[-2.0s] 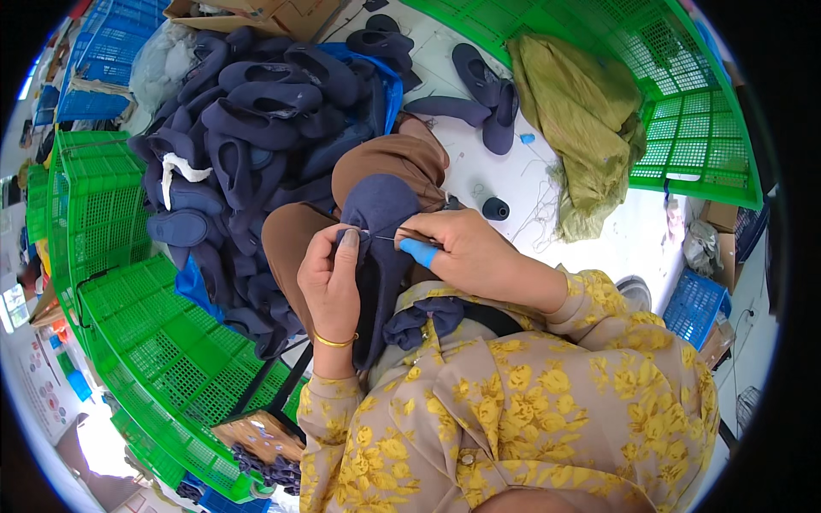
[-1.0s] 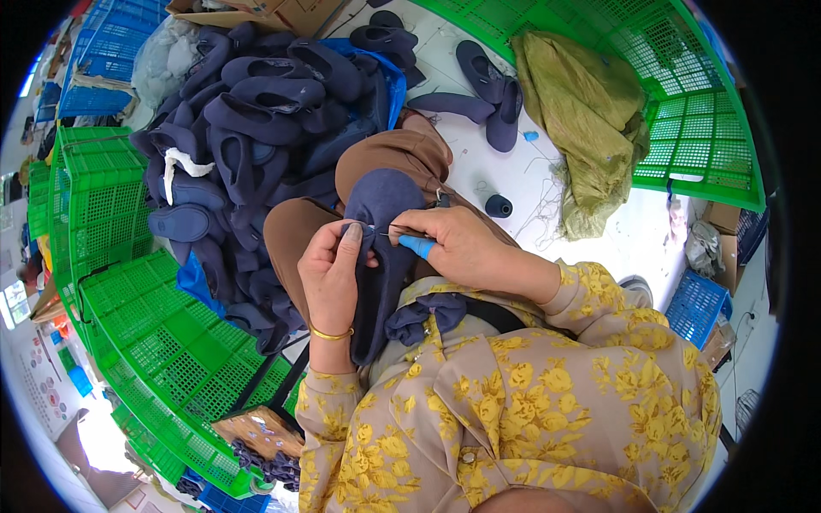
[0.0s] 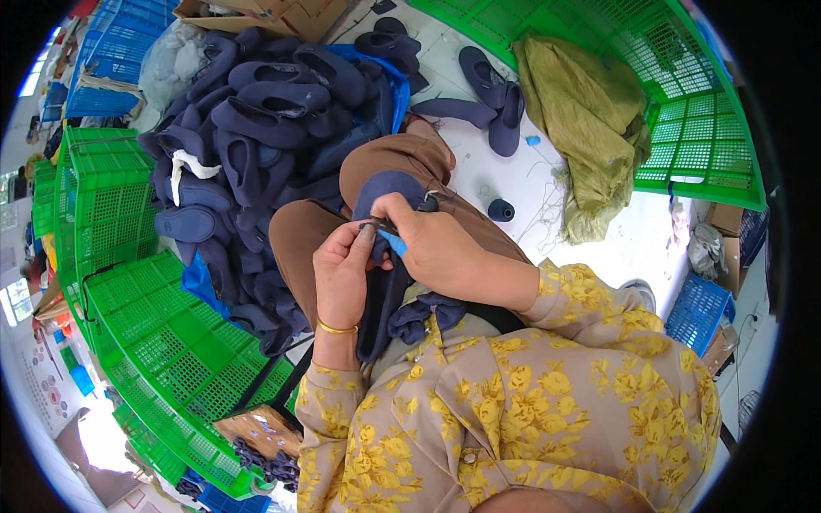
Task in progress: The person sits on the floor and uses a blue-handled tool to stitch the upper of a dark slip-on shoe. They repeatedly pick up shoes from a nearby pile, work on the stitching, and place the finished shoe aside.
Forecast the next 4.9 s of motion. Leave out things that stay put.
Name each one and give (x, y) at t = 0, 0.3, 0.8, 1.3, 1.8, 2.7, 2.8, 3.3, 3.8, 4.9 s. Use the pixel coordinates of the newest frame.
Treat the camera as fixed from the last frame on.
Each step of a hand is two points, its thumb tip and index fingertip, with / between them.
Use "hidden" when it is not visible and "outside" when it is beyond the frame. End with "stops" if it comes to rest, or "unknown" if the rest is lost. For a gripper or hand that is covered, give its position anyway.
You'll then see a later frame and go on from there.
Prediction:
navy slip-on shoe: (386, 262) (386, 265) (392, 255) (393, 254) (393, 251) (385, 254) (389, 252) (392, 248) (397, 241) (392, 254)
black thread snips: (395, 224) (382, 227) (499, 87) (549, 167) (585, 252) (540, 128) (570, 143) (645, 136) (720, 383) (437, 176)
left hand: (369, 229)/(380, 225) (369, 234)/(379, 227) (365, 218)/(369, 222) (368, 218)/(358, 224) (384, 243)/(380, 241) (345, 246)/(351, 244) (351, 240)/(351, 243) (379, 218)/(360, 232) (395, 237)/(389, 245) (377, 238)/(382, 242)
right hand: (394, 239)/(388, 218) (393, 241)/(383, 222) (458, 122)/(441, 101) unknown

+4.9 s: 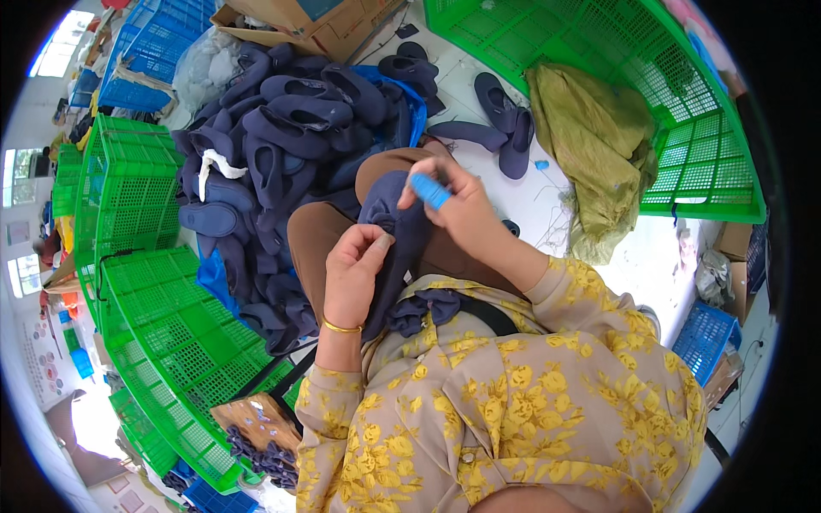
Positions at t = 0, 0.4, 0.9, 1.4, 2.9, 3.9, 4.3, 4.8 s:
navy slip-on shoe: (395, 253) (394, 247) (402, 244) (397, 246) (166, 424) hidden hidden hidden
navy fabric bow: hidden hidden hidden hidden hidden hidden (429, 291) (413, 276)
black thread snips: (436, 183) (565, 146) (604, 144) hidden hidden (472, 263) (472, 265) (492, 240)
left hand: (382, 238)/(387, 242) (380, 233)/(381, 232) (395, 228)/(395, 224) (379, 224)/(379, 226) (223, 339)/(224, 332) (343, 307)/(342, 294) (339, 302)/(335, 292) (371, 270)/(413, 271)
right hand: (419, 184)/(417, 182) (563, 124)/(559, 125) (609, 120)/(601, 119) (514, 174)/(504, 156) (465, 181)/(472, 184) (453, 288)/(455, 273) (448, 282)/(447, 273) (453, 256)/(448, 246)

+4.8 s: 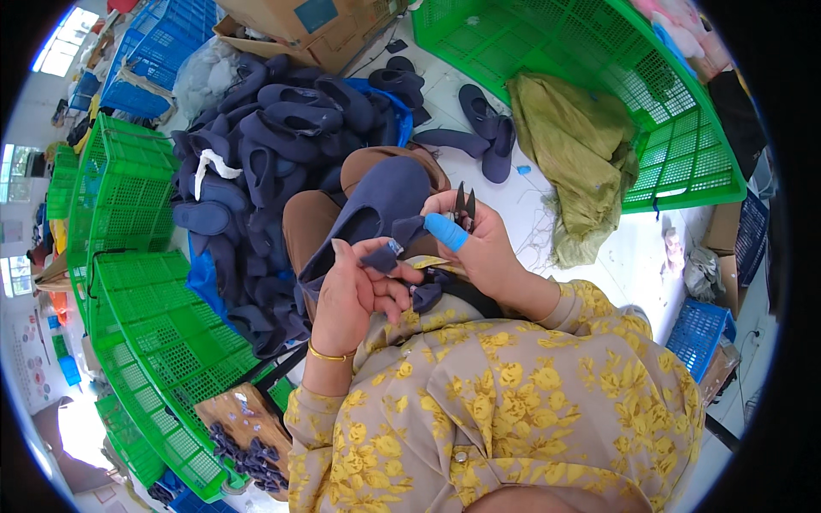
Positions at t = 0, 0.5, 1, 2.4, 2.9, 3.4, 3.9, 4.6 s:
navy fabric bow: (393, 246) (397, 257) (387, 273) (397, 302) (396, 301) (400, 303) (415, 318) (425, 316)
black thread snips: (464, 209) (444, 244) (449, 229) (447, 233) (443, 236) (444, 247) (454, 268) (455, 270)
left hand: (353, 242)/(393, 246) (384, 267)/(380, 243) (382, 279)/(378, 261) (389, 308)/(377, 289) (386, 304)/(383, 284) (395, 303)/(393, 285) (409, 320)/(408, 308) (417, 319)/(417, 310)
right hand: (429, 225)/(424, 217) (413, 271)/(407, 244) (437, 249)/(424, 234) (452, 288)/(416, 289) (447, 288)/(410, 288) (447, 294)/(413, 294) (457, 309)/(422, 309) (453, 313)/(429, 302)

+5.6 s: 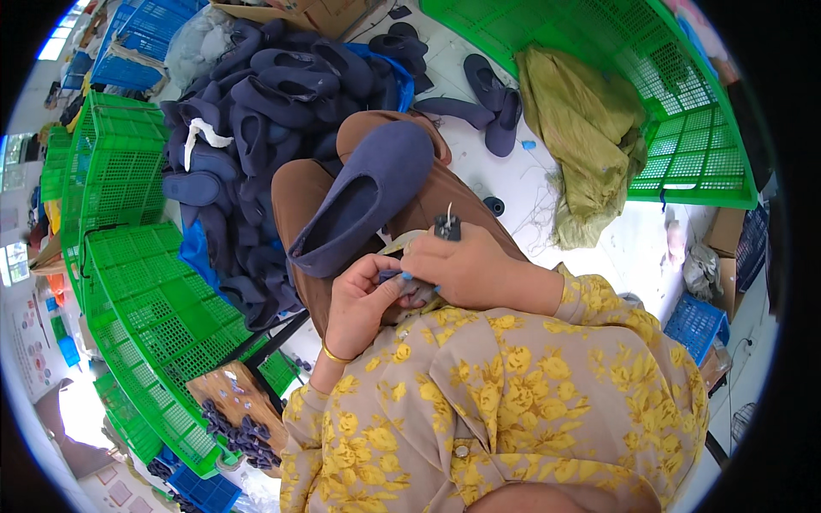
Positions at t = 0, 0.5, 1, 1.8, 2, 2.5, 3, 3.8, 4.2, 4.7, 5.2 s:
navy slip-on shoe: (364, 195) (364, 195) (364, 195) (376, 181) stops
navy fabric bow: (400, 282) (395, 282) (386, 259) (410, 169) (394, 178) (397, 177) (386, 178) (389, 198) stops
black thread snips: (446, 231) (441, 241) (652, 113) (452, 173) (432, 175) (435, 178) (424, 184) (436, 201) (432, 202) (423, 204) (434, 187)
left hand: (403, 277)/(405, 268) (408, 278)/(411, 272) (379, 261)/(384, 256) (357, 196)/(369, 194) (375, 196)/(386, 192) (380, 193)/(388, 190) (384, 174)/(385, 191) (382, 201)/(387, 187) (382, 203)/(386, 190) (384, 202)/(391, 196) (389, 200)/(391, 189)
right hand: (424, 277)/(413, 270) (422, 277)/(406, 273) (681, 76)/(664, 58) (421, 180)/(421, 179) (408, 182)/(407, 190) (412, 182)/(411, 188) (409, 189)/(415, 193) (427, 206)/(419, 195) (430, 208)/(419, 199) (423, 208)/(408, 193) (414, 201)/(410, 175)

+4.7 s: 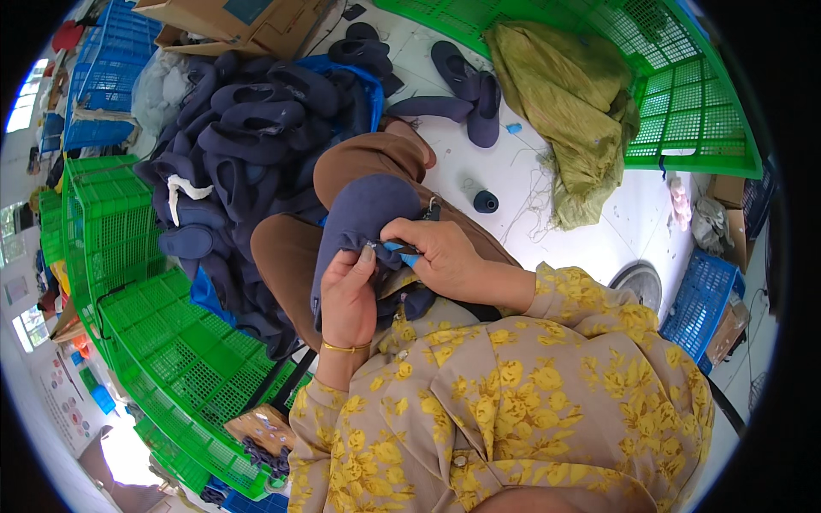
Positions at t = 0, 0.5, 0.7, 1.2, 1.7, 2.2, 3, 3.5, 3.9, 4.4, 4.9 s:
navy slip-on shoe: (357, 233) (352, 233) (354, 234) (345, 265) (354, 260) (347, 257) stops
navy fabric bow: (369, 245) (369, 244) (367, 241) (365, 268) (372, 264) (371, 266) (372, 266) (371, 267) (370, 262) (370, 257) (383, 257)
black thread snips: (404, 246) (412, 228) (418, 212) (415, 168) (654, 69) (412, 271) (403, 275) (403, 275) (395, 281) (380, 276) (398, 235)
sewing needle with thread: (377, 244) (378, 230) (379, 223) (381, 204) (381, 238) (380, 263) (379, 264) (378, 265) hidden hidden hidden
left hand: (364, 252)/(371, 242) (369, 250)/(369, 237) (374, 251)/(375, 241) (367, 275)/(368, 268) (372, 269)/(379, 252) (367, 270)/(375, 254) (369, 272)/(376, 254) (369, 270)/(376, 256) (374, 267)/(372, 272) (379, 276)/(375, 276) (371, 264)/(371, 267)
right hand: (406, 249)/(387, 239) (395, 246)/(385, 221) (386, 240)/(374, 221) (387, 183)/(380, 182) (635, 45)/(624, 36) (427, 263)/(388, 255) (420, 268)/(387, 260) (418, 271)/(394, 261) (415, 284)/(396, 261) (406, 274)/(400, 265) (413, 239)/(386, 244)

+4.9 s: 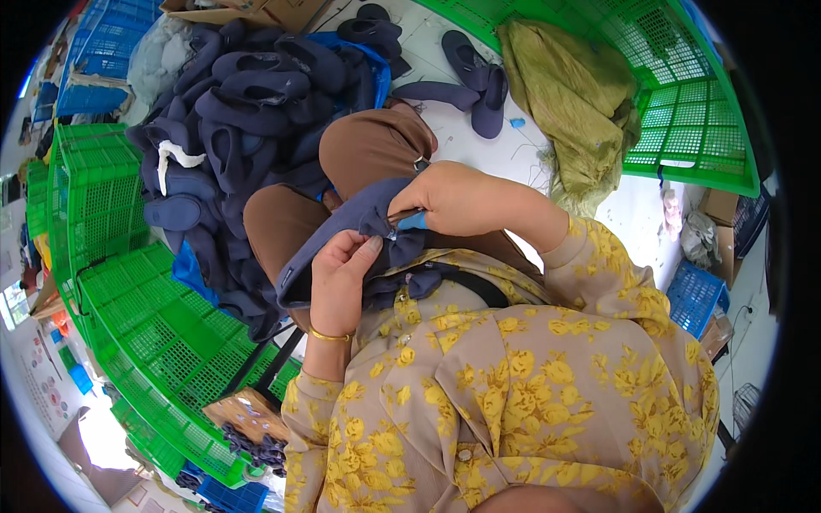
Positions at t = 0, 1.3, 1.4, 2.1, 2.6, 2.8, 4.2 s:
navy slip-on shoe: (346, 231) (332, 242) (332, 243) (321, 253) (285, 233) (284, 246) (298, 257)
navy fabric bow: (390, 233) (379, 237) (379, 237) (364, 261) (351, 282) (348, 285) (324, 313)
black thread snips: (408, 212) (402, 178) (401, 177) (361, 252) (335, 231) (389, 95) (340, 289)
sewing needle with thread: hidden hidden hidden hidden (292, 267) (338, 180) (326, 304)
left hand: (377, 241)/(376, 243) (370, 234)/(377, 241) (371, 234)/(377, 240) (374, 245)/(378, 236) (347, 292)/(326, 276) (312, 310)/(298, 295) (321, 324)/(311, 318)
right hand: (424, 217)/(394, 220) (394, 221)/(372, 199) (390, 219)/(367, 197) (361, 257)/(346, 254) (320, 253)/(321, 248) (420, 139)/(392, 142) (354, 287)/(334, 292)

